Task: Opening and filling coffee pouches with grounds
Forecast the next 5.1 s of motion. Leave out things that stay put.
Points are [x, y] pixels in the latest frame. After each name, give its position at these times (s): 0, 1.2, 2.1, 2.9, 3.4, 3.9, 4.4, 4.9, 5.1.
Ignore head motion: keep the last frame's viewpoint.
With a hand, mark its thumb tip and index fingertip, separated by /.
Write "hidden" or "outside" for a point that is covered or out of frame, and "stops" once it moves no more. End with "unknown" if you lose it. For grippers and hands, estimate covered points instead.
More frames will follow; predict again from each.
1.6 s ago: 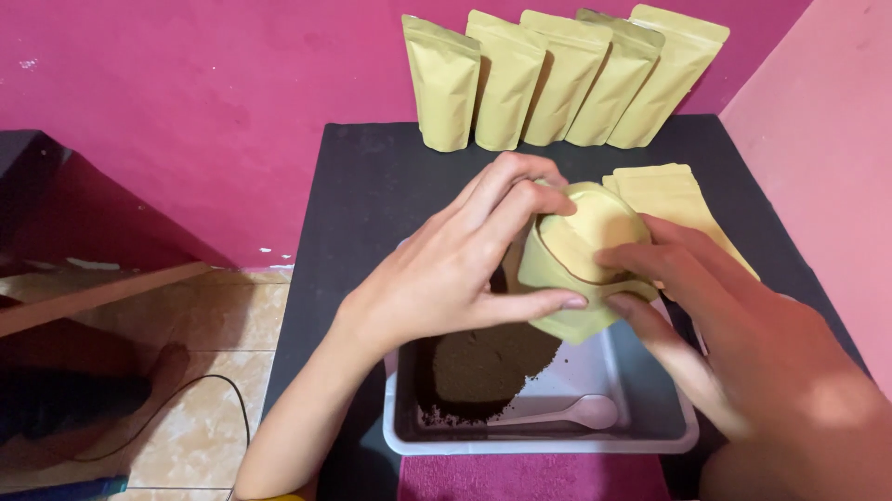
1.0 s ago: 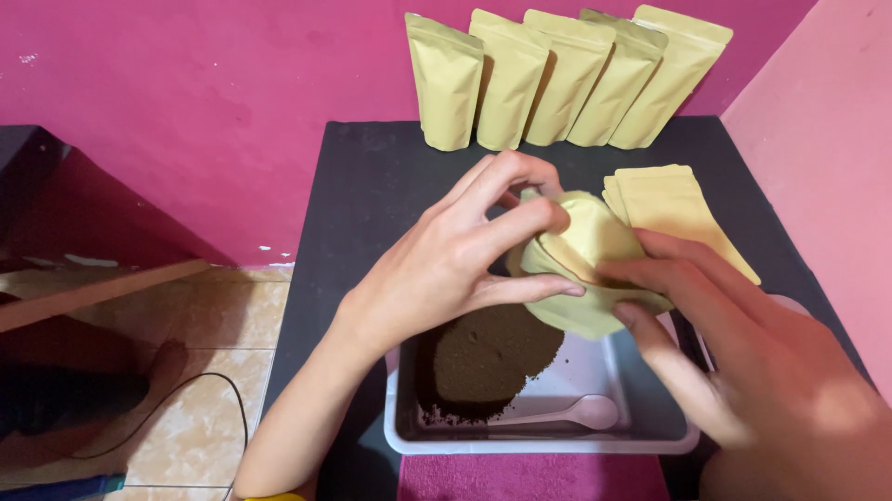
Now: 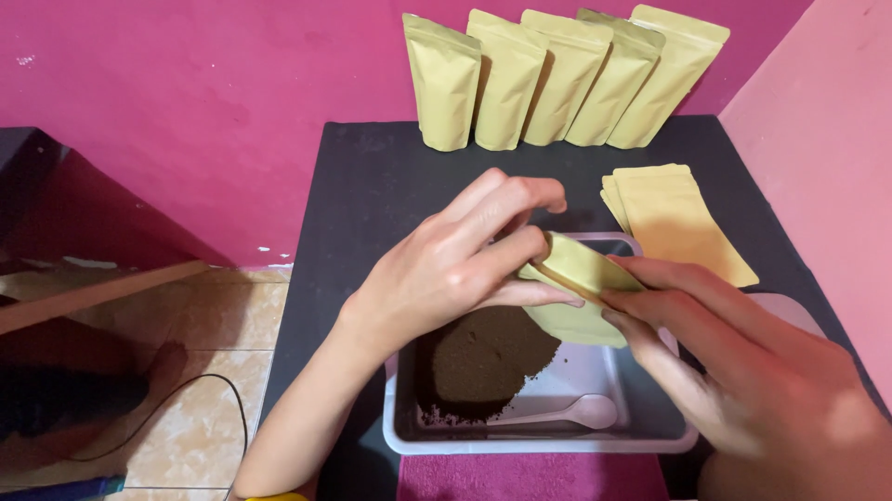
yellow kraft paper pouch: [578, 289] [551, 270] [567, 266] [556, 272] [622, 240] [574, 244] [566, 320] [565, 330] [597, 282]
left hand: [574, 298]/[509, 260] [529, 262]/[538, 193] [565, 235]/[586, 223] [569, 236]/[555, 234] [520, 275]/[494, 244] [506, 204]/[504, 199] [570, 279]/[536, 255] [568, 277]/[500, 259] [552, 275]/[524, 201]
right hand: [625, 317]/[616, 296] [645, 298]/[653, 287] [606, 282]/[591, 248] [621, 269]/[635, 217] [715, 235]/[748, 162] [743, 217]/[759, 152] [607, 271]/[615, 262] [595, 262]/[618, 274] [690, 204]/[694, 235]

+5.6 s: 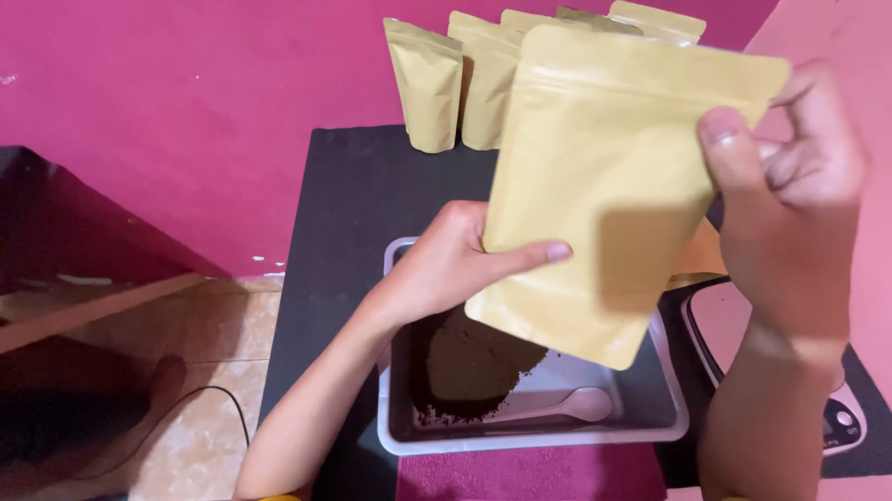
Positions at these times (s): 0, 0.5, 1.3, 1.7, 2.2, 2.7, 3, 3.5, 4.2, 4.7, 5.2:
yellow kraft paper pouch: [606, 192] [532, 251] [533, 300] [534, 302] [536, 316] [547, 334] [548, 335] [548, 341] [543, 332] [549, 339] [547, 349]
left hand: [559, 260]/[569, 233] [509, 194]/[524, 220] [532, 231]/[527, 245] [549, 254]/[508, 270] [543, 250]/[465, 262] [530, 259]/[444, 261] [538, 261]/[489, 264] [544, 273]/[526, 258] [524, 278]/[506, 273] [540, 291]/[513, 278] [543, 301]/[522, 291]
right hand: [717, 118]/[741, 117] [606, 209]/[612, 208] [584, 238]/[670, 248] [565, 256]/[607, 273] [572, 265]/[651, 266] [586, 278]/[636, 292] [576, 281]/[627, 294] [569, 279]/[607, 296] [583, 299]/[622, 305] [602, 301]/[616, 308] [607, 307]/[647, 318]

